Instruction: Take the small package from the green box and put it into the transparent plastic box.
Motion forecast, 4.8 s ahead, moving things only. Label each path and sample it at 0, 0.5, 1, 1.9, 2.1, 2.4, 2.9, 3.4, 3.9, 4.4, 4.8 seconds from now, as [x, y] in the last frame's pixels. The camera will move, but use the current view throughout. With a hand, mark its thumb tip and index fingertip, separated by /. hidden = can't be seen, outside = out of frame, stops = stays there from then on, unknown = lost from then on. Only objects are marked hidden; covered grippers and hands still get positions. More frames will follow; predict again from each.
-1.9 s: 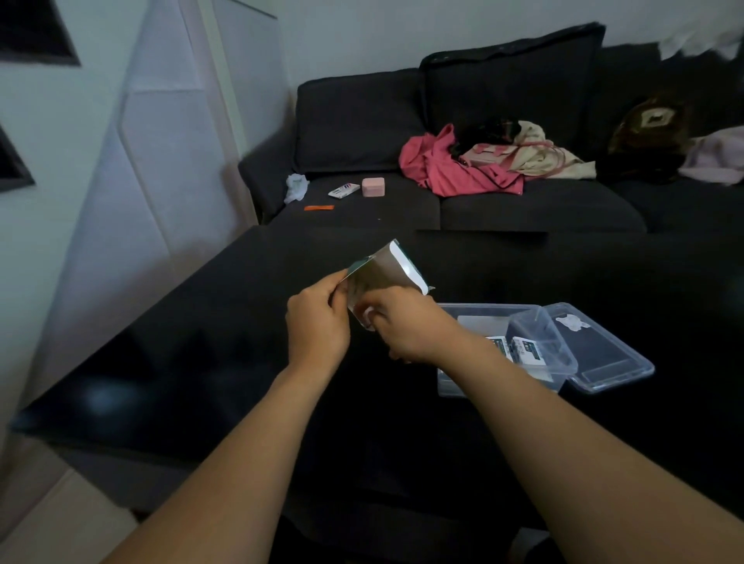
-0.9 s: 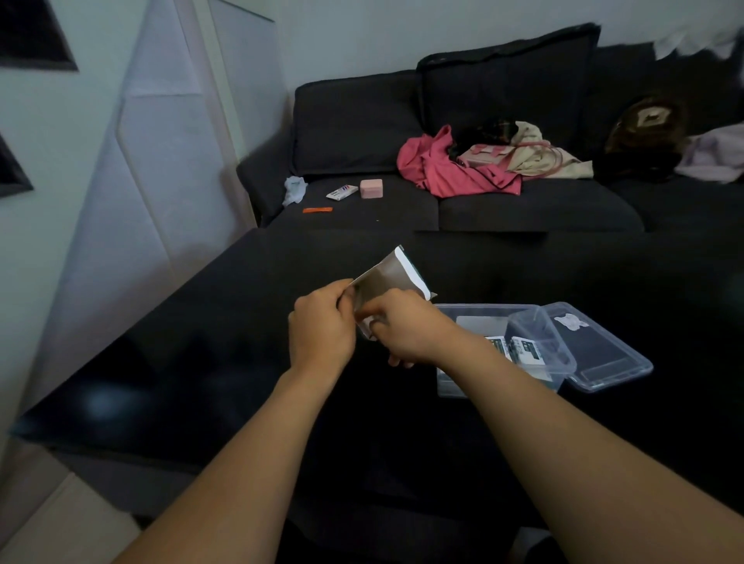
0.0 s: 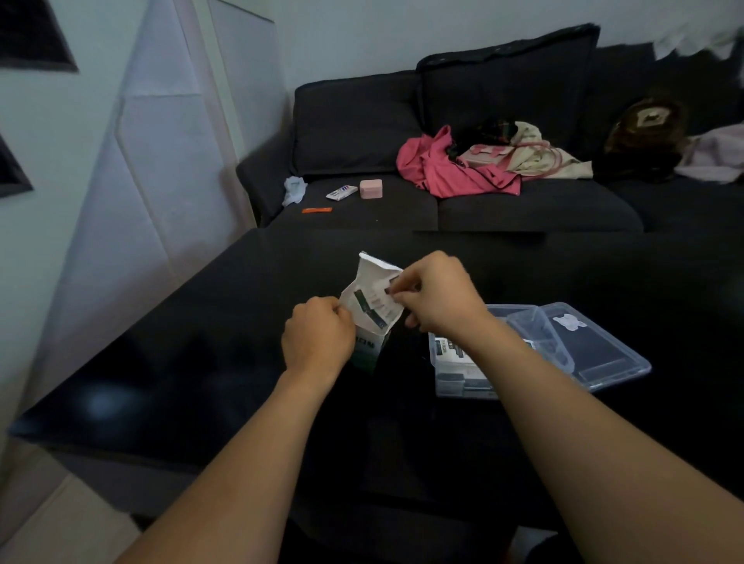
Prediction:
green and white cardboard box: [367, 323] [376, 322] [376, 322] [376, 322] [376, 322] [376, 322] [376, 322] [376, 322] [371, 283] [390, 297] [386, 294]
small white bandage packets: [377, 302] [393, 284] [415, 312] [516, 326] [476, 331] [451, 342] [449, 350] [447, 351] hidden hidden hidden
left hand: [332, 304]/[341, 329] [341, 255]/[357, 271] [396, 299]/[421, 314] [467, 314]/[480, 310] [424, 302]/[446, 302] [428, 308]/[444, 309] [435, 306]/[448, 306] [355, 259]/[351, 245] [340, 277]/[353, 276] [359, 281]/[372, 273] [353, 282]/[365, 290]
right hand: [395, 296]/[390, 294] [422, 291]/[417, 282] [427, 299]/[419, 278] [521, 304]/[511, 305] [472, 309]/[467, 310] [450, 330]/[441, 331] [445, 353]/[438, 330] [436, 281]/[433, 277] [381, 312]/[365, 293] [376, 341]/[348, 291] [371, 342]/[355, 311]

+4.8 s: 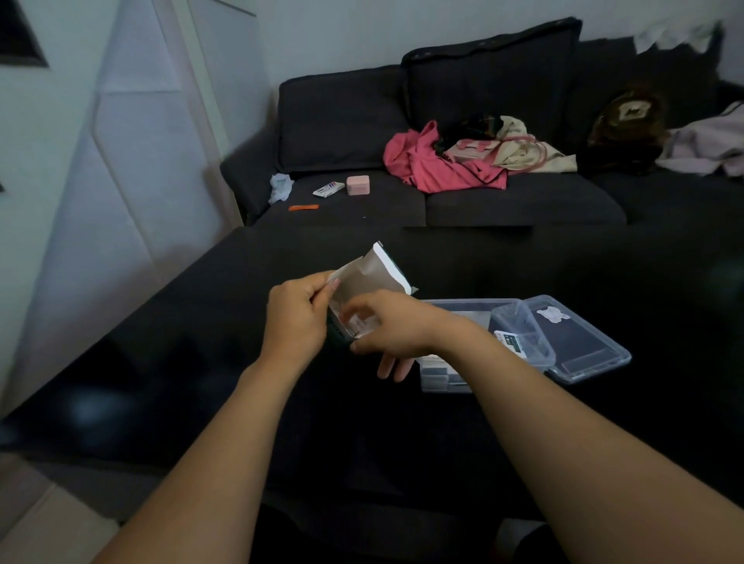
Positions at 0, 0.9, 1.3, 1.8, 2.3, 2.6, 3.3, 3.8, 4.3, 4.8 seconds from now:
green and white cardboard box: [366, 291] [339, 317] [342, 315] [342, 315] [342, 315] [342, 315] [342, 315] [342, 315] [342, 315] [339, 323]
small white bandage packets: [360, 323] [349, 298] [381, 287] [401, 303] [428, 286] [473, 320] [463, 338] [454, 340] [452, 345] hidden
left hand: [335, 279]/[348, 287] [317, 288]/[325, 312] [304, 280]/[298, 268] [382, 285]/[412, 309] [399, 268]/[419, 292] [445, 301]/[446, 305] [439, 347]/[421, 372] [445, 339]/[424, 365] [433, 288]/[436, 303] [317, 308]/[332, 314]
right hand: [355, 339]/[339, 309] [361, 303]/[361, 298] [408, 284]/[403, 277] [422, 290]/[405, 276] [436, 279]/[422, 285] [481, 303]/[470, 305] [464, 333]/[451, 329] [449, 343]/[438, 328] [444, 305]/[435, 294] [354, 310]/[331, 296]

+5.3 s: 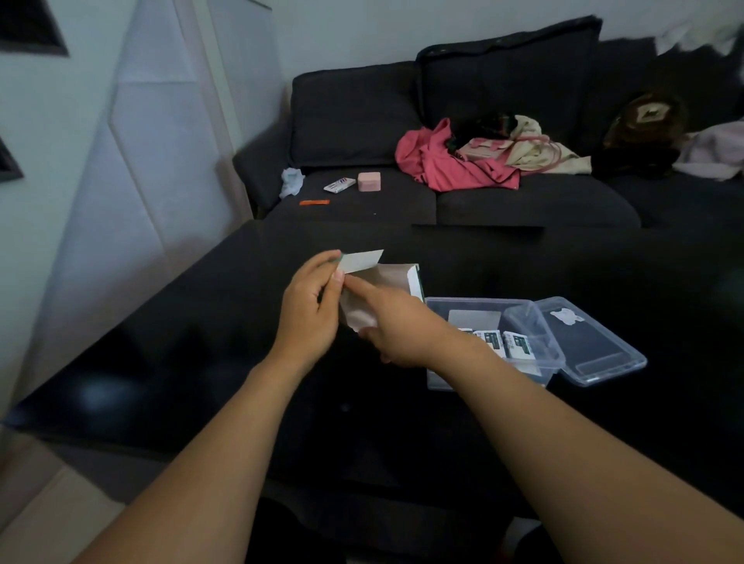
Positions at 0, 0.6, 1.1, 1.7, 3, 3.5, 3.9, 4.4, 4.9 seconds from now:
green and white cardboard box: [372, 293] [382, 298] [381, 302] [389, 301] [351, 309] stops
stack of white bandage packets: hidden hidden hidden hidden [420, 296] [451, 303] [481, 306] [498, 307] [496, 304]
left hand: [334, 271]/[347, 266] [341, 270]/[362, 271] [347, 275]/[361, 282] [357, 278]/[353, 306] [310, 278]/[305, 281] [436, 284]/[466, 310] [468, 292]/[496, 304] [486, 283]/[512, 304] [482, 283]/[508, 296]
right hand: [362, 327]/[338, 267] [368, 308]/[361, 296] [360, 311]/[368, 310] [369, 318]/[371, 312] [441, 305]/[432, 298] [467, 291]/[455, 261] [491, 291]/[471, 260] [507, 286]/[496, 273] [506, 281]/[501, 275]

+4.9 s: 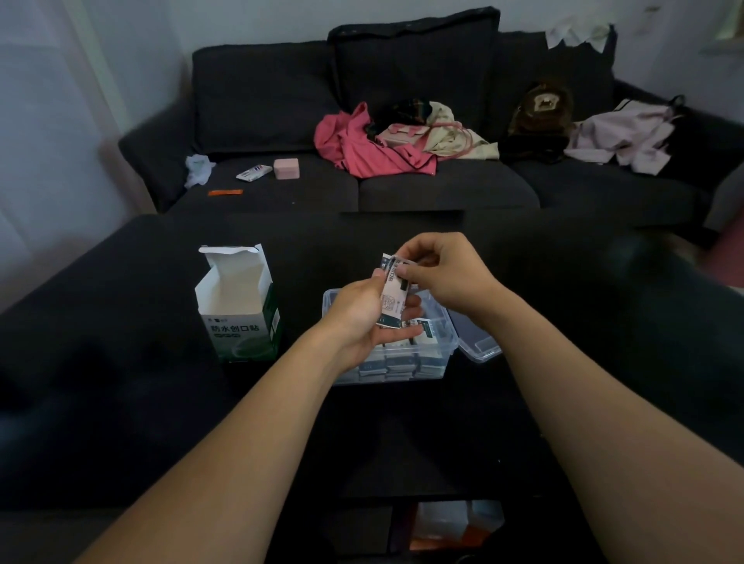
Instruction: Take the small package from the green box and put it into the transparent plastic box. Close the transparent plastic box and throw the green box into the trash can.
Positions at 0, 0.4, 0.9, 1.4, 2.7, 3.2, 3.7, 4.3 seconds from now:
stack of white bandage packets: [393, 292] [383, 279] [375, 281] [375, 276] [400, 308] [394, 330] stops
small white bandage packet: hidden [396, 276] [421, 286] [425, 314] [424, 335] stops
left hand: [377, 271]/[405, 283] [371, 273]/[390, 275] [363, 272]/[384, 274] [380, 292]/[382, 278] [384, 286]/[385, 275] [378, 332]/[379, 345] [375, 329]/[381, 339] [361, 310]/[363, 282]
right hand: [401, 268]/[395, 261] [405, 268]/[399, 255] [438, 279]/[430, 283] [428, 299]/[421, 307] [405, 282]/[397, 288] [391, 318]/[389, 320] [387, 321]/[385, 305] [423, 303]/[421, 278]

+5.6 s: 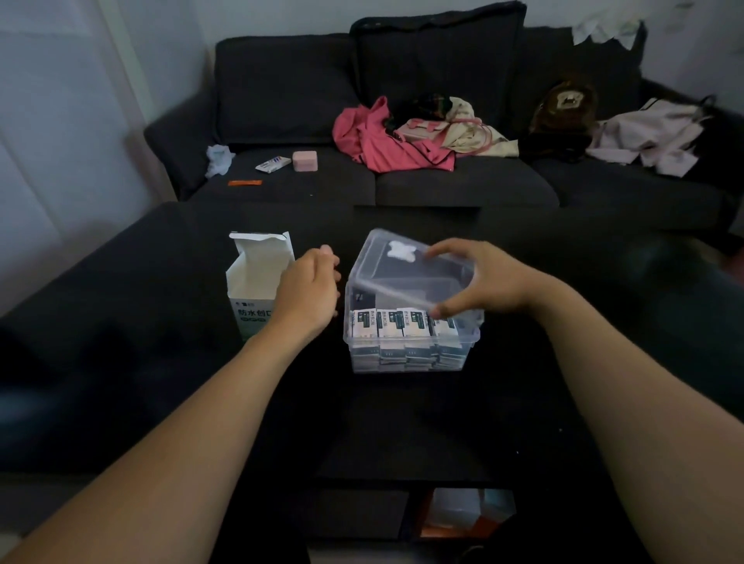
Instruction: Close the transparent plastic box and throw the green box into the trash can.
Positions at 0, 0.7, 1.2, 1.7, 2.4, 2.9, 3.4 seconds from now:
green and white cardboard box: [258, 293] [258, 293] [258, 293] [258, 293] [258, 293] [250, 296] outside
clear plastic lid with sticker: [414, 273] [411, 305] [417, 312] [418, 315] [403, 309] [390, 309] [390, 309]
left hand: [326, 244]/[340, 260] [347, 304]/[350, 289] [356, 308]/[356, 288] [360, 311]/[351, 311] [359, 279]/[340, 307] [242, 348]/[223, 273] outside
right hand: [432, 317]/[424, 259] [432, 312]/[414, 272] [454, 300]/[473, 298] [460, 309]/[480, 316] [450, 281]/[456, 266] [268, 324]/[256, 327] outside

